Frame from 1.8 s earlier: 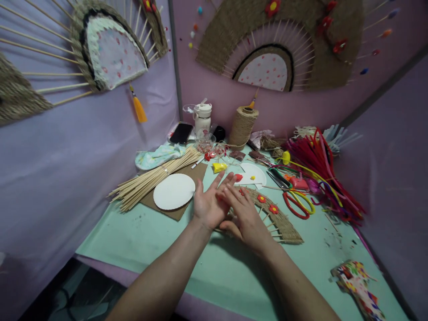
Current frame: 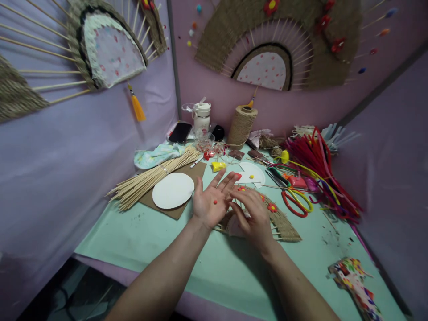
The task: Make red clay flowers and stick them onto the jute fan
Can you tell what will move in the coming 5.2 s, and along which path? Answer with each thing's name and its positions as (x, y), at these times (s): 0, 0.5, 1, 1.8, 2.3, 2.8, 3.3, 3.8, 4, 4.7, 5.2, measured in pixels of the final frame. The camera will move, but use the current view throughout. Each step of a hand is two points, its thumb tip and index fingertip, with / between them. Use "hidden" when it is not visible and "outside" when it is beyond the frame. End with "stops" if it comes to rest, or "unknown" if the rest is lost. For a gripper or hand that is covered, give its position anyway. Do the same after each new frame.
small red clay petal: (215, 202) (221, 203) (258, 174) (226, 184) (227, 186) (223, 188) (223, 188) (223, 187) (223, 187) (222, 185) hidden
left hand: (199, 173)/(224, 169) (205, 175)/(230, 174) (246, 198)/(247, 198) (258, 242)/(252, 236) (259, 250)/(254, 243) stops
right hand: (232, 203)/(226, 193) (223, 206)/(218, 197) (257, 175)/(260, 167) (228, 185)/(225, 179) (230, 190)/(227, 184) (227, 192)/(223, 186) (226, 193)/(223, 186) (225, 185)/(221, 179) (224, 186)/(220, 181) (235, 184)/(229, 175) (231, 191)/(222, 180)

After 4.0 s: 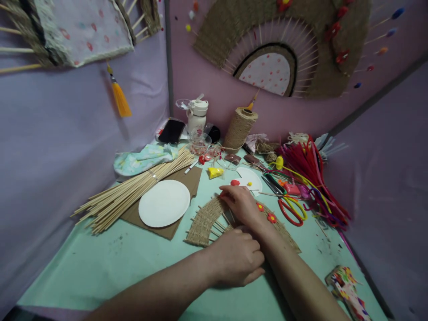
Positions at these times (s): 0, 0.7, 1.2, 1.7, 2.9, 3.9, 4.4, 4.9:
red clay lump: (235, 183) (235, 183) (235, 183) (235, 183) (235, 183) (239, 177) (245, 187) (249, 190)
left hand: (266, 273)/(259, 260) (267, 272)/(258, 261) (268, 275)/(259, 264) (268, 276)/(259, 264) (251, 210)/(249, 207) (241, 179)/(243, 175) (251, 194)/(251, 186) (256, 195)/(255, 192)
right hand: (223, 195)/(218, 189) (236, 195)/(229, 184) (232, 202)/(222, 190) (229, 203)/(221, 190) (265, 189)/(264, 178) (254, 190)/(248, 183) (256, 191)/(250, 188) (263, 192)/(263, 193)

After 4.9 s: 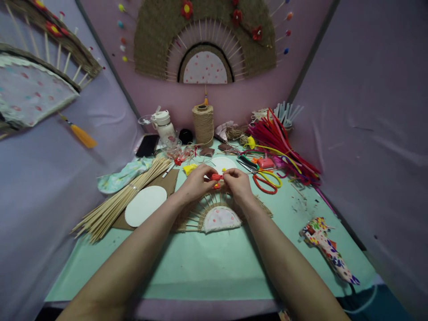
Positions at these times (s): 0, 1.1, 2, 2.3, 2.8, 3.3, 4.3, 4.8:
small red clay petal: hidden (221, 173) hidden hidden hidden (180, 200) stops
left hand: (216, 179)/(217, 177) (211, 160)/(210, 157) (158, 182)/(181, 170) (158, 182)/(181, 171) (164, 180)/(188, 172) (165, 181)/(185, 170) (162, 182)/(185, 172) (160, 182)/(180, 170)
right hand: (224, 175)/(225, 176) (220, 170)/(221, 169) (179, 228)/(179, 194) (178, 232)/(178, 196) (180, 233)/(177, 197) (184, 225)/(180, 192) (183, 222)/(179, 193) (179, 232)/(177, 192)

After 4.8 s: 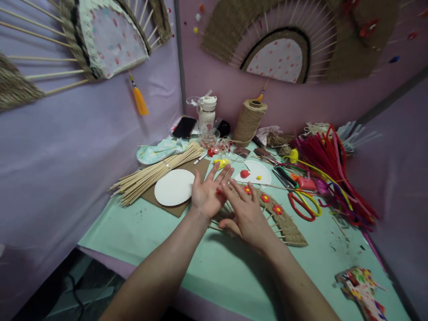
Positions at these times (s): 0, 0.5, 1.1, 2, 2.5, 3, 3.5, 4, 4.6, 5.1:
small red clay petal: (219, 191) (219, 193) (219, 196) (229, 183) (223, 185) (221, 185) (221, 186) (224, 185) stops
left hand: (198, 168)/(221, 162) (198, 167)/(223, 163) (205, 169)/(230, 167) (218, 174)/(221, 167) (214, 194)/(220, 191) (215, 195)/(219, 194) (216, 197)/(220, 192) (217, 195)/(222, 188) (222, 197)/(225, 188) (222, 194)/(222, 186)
right hand: (212, 227)/(217, 185) (212, 232)/(213, 189) (225, 207)/(229, 178) (232, 182)/(233, 171) (227, 186)/(224, 176) (227, 187)/(224, 175) (226, 186)/(223, 178) (231, 186)/(228, 180) (235, 184)/(232, 179) (232, 186)/(228, 179)

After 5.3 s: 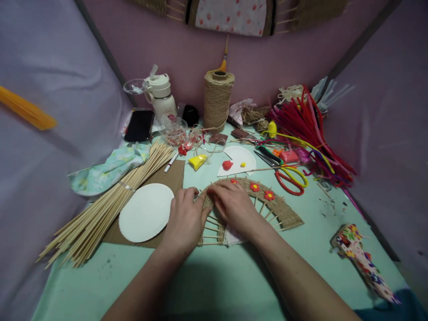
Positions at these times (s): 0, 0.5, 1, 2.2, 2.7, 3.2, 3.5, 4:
red clay lump: (227, 165) (227, 165) (227, 165) (228, 161) (234, 168) (236, 167) stops
left hand: (207, 205)/(206, 191) (208, 206)/(206, 192) (202, 192)/(200, 181) (233, 165)/(230, 157) (241, 173)/(239, 167) (242, 170)/(241, 166) (243, 171)/(241, 161) (242, 170)/(239, 163)
right hand: (215, 197)/(207, 191) (216, 198)/(208, 191) (273, 166)/(274, 155) (241, 168)/(239, 157) (241, 172)/(237, 171) (260, 166)/(256, 164) (253, 167)/(249, 168) (250, 170)/(242, 166)

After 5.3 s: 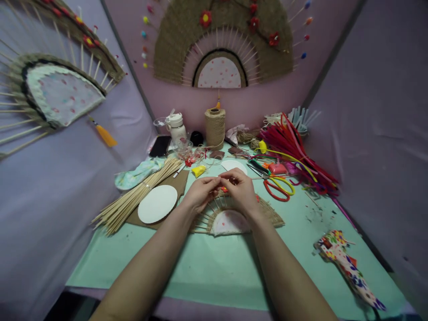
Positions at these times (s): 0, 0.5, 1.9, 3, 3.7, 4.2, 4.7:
small red clay petal: (220, 179) (205, 189) hidden hidden (180, 200) hidden hidden
left hand: (224, 177)/(224, 183) (204, 185)/(206, 184) (173, 179)/(195, 170) (171, 180)/(199, 173) (167, 181)/(189, 170) (166, 181)/(189, 171) (162, 182)/(184, 170)
right hand: (221, 177)/(219, 177) (214, 182)/(211, 176) (180, 226)/(186, 188) (177, 236)/(183, 192) (182, 235)/(181, 189) (180, 238)/(180, 192) (179, 237)/(179, 195)

